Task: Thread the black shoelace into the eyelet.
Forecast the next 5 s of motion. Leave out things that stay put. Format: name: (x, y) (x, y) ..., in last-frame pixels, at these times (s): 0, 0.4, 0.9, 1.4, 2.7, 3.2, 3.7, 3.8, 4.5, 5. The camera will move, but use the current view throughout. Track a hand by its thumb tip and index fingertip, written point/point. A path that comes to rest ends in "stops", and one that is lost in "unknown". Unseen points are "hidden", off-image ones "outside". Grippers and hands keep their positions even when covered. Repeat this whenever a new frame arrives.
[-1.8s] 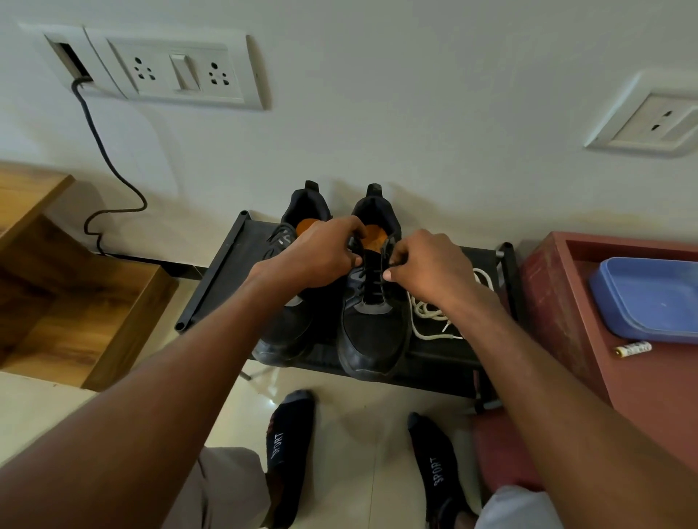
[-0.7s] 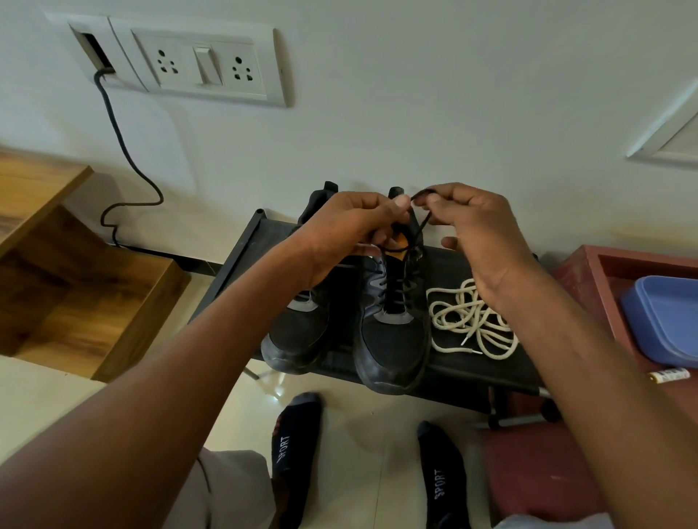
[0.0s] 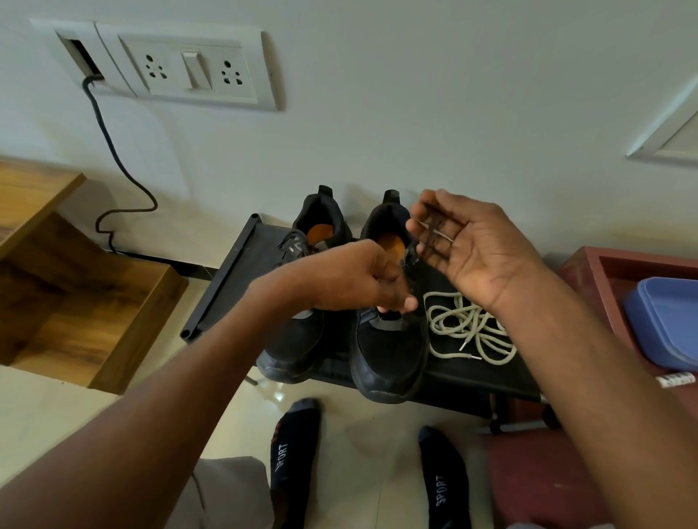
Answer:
black shoelace: (418, 249) (418, 241) (391, 256) (390, 258) (383, 276) (386, 281) (386, 275) (384, 275) (388, 271) (365, 231)
left hand: (412, 296)/(402, 304) (407, 219)/(411, 237) (396, 228)/(389, 238) (380, 231)/(380, 239) (357, 269)/(375, 246) (351, 263)/(367, 242) (376, 264)/(365, 265) (371, 262)/(363, 264) (370, 268)/(345, 268) (336, 130)/(339, 154)
right hand: (433, 202)/(419, 200) (419, 216)/(409, 210) (396, 253)/(390, 242) (395, 246)/(393, 249) (388, 260)/(381, 262) (385, 262)/(379, 255) (398, 268)/(372, 268) (396, 268)/(371, 265) (417, 234)/(400, 235) (418, 226)/(402, 228)

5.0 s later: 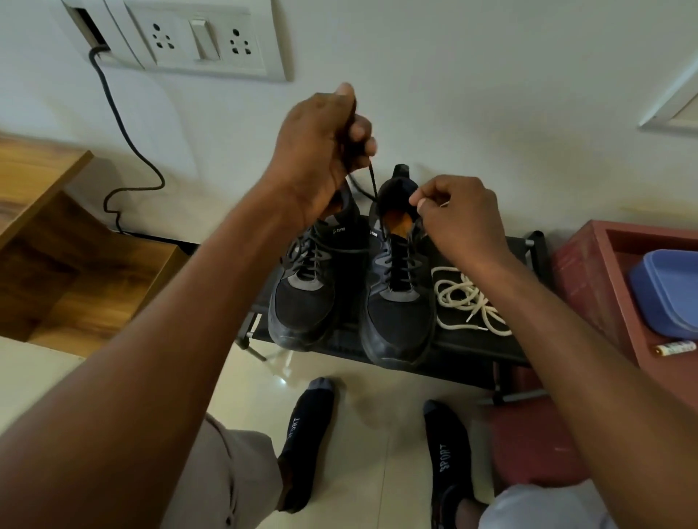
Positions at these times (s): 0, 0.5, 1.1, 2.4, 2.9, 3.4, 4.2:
black shoelace: (376, 202) (400, 247) (386, 241) (426, 154) (412, 207) (419, 230) (407, 233)
left hand: (350, 97)/(353, 121) (391, 238)/(369, 244) (375, 216)/(366, 232) (415, 147)/(404, 194) (419, 184)/(412, 211) (407, 219)/(415, 224) (394, 222)/(401, 221)
right hand: (429, 198)/(413, 199) (421, 219)/(403, 219) (393, 238)/(376, 239) (494, 127)/(475, 120) (428, 183)/(427, 184) (423, 203)/(422, 201) (414, 233)/(409, 224)

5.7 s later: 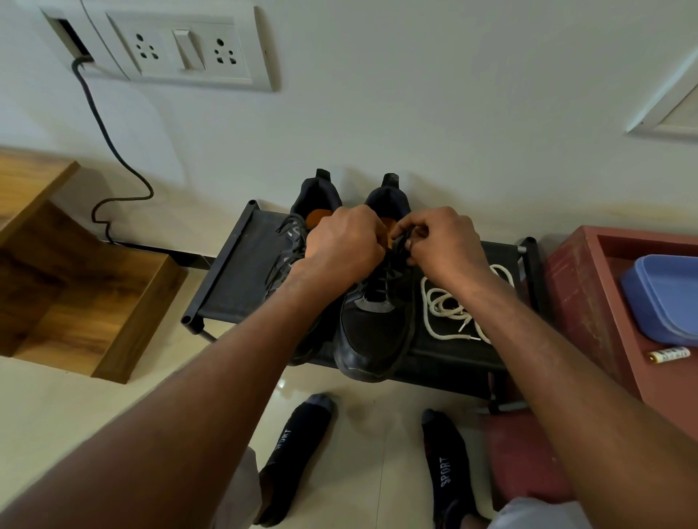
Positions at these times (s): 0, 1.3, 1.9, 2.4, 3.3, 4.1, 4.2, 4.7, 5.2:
left hand: (377, 246)/(388, 242) (376, 243)/(394, 241) (374, 245)/(394, 248) (367, 243)/(387, 244) (373, 245)/(396, 241) (372, 249)/(380, 250) (371, 247)/(383, 248) (362, 244)/(384, 246) (367, 243)/(384, 245)
right hand: (416, 239)/(391, 237) (409, 242)/(396, 232) (412, 243)/(399, 233) (407, 244)/(396, 234) (408, 244)/(398, 233) (399, 255)/(394, 240) (400, 255)/(395, 241) (400, 252)/(393, 238) (404, 246)/(392, 239)

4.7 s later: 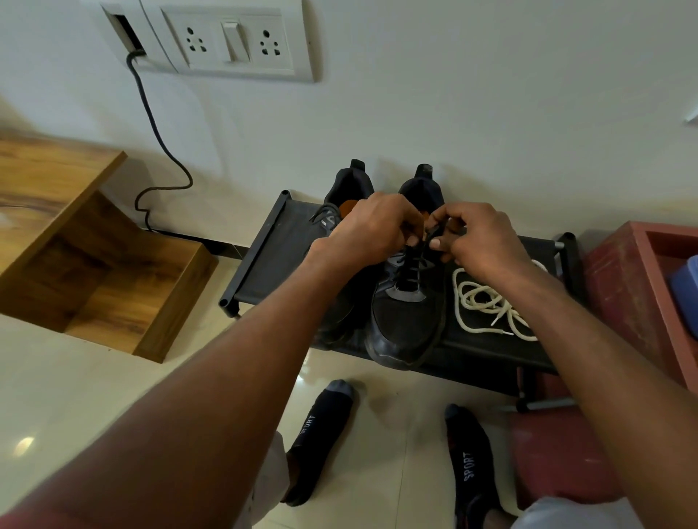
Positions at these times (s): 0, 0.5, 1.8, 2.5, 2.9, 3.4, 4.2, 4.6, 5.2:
left hand: (397, 235)/(419, 237) (402, 233)/(419, 236) (404, 212)/(407, 218) (410, 234)/(420, 234) (413, 235)/(418, 235) (410, 236)/(417, 238) (414, 241)/(429, 251) (412, 233)/(425, 237) (403, 207)/(413, 212)
right hand: (435, 244)/(429, 229) (440, 237)/(428, 230) (440, 253)/(432, 236) (439, 246)/(431, 232) (438, 244)/(430, 231) (435, 244)/(428, 231) (438, 256)/(443, 253) (442, 244)/(440, 240) (449, 222)/(458, 228)

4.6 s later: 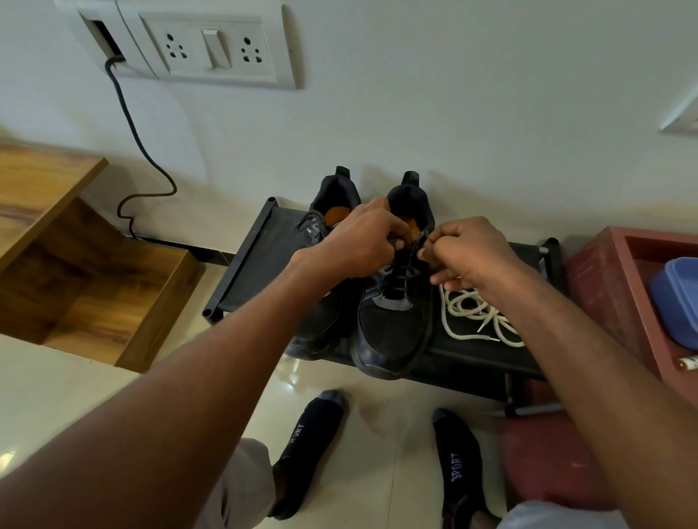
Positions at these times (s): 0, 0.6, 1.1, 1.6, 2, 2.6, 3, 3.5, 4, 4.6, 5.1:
black shoelace: (410, 255) (415, 249) (448, 185) (409, 265) (466, 204) (412, 261) (414, 255) (399, 198) (428, 204) (426, 236) (421, 207)
left hand: (396, 240)/(410, 243) (387, 214)/(397, 219) (372, 198)/(383, 201) (390, 235)/(391, 223) (381, 251)/(390, 214) (374, 245)/(393, 203) (365, 243)/(375, 208) (385, 152)/(380, 157) (394, 165)/(396, 184) (432, 268)/(424, 273) (394, 179)/(401, 211)
right hand: (426, 250)/(424, 247) (432, 229)/(441, 234) (484, 126)/(472, 144) (418, 268)/(429, 272) (497, 116)/(479, 123) (426, 251)/(432, 260) (436, 246)/(437, 256) (405, 190)/(399, 194) (435, 154)/(434, 194) (423, 184)/(416, 196) (430, 178)/(423, 176)

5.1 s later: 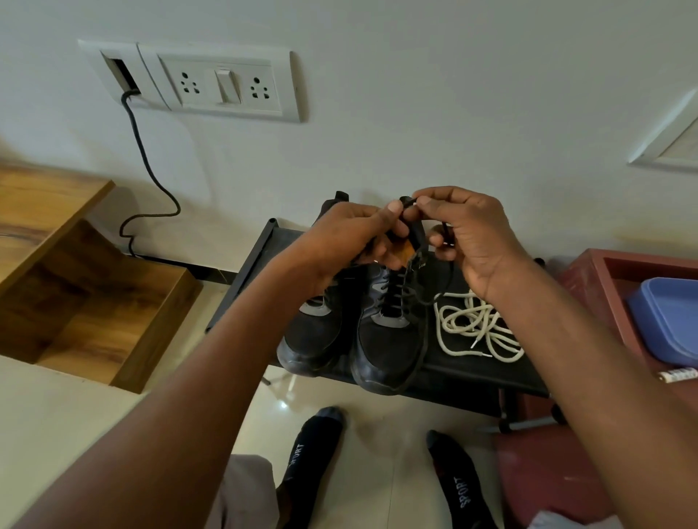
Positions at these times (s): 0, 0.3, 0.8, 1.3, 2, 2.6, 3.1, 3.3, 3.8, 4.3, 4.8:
black shoelace: (417, 231) (392, 252) (394, 252) (391, 265) (391, 267) (393, 256) (397, 256) (381, 215) (394, 254) (369, 223) (352, 248)
left hand: (392, 206)/(398, 235) (370, 228)/(381, 232) (366, 229)/(388, 228) (356, 251)/(387, 244) (379, 255)/(373, 253) (370, 211)/(369, 218) (378, 256)/(367, 256) (372, 137)/(368, 152) (385, 240)/(374, 246) (346, 159)/(358, 183) (332, 181)/(327, 206)
right hand: (425, 206)/(418, 204) (422, 247)/(417, 225) (399, 240)/(395, 240) (396, 253)/(391, 250) (395, 259)/(382, 246) (416, 240)/(407, 240) (417, 240)/(409, 242) (418, 234)/(407, 237) (414, 241)/(405, 242) (406, 240)/(391, 243) (362, 261)/(380, 282)

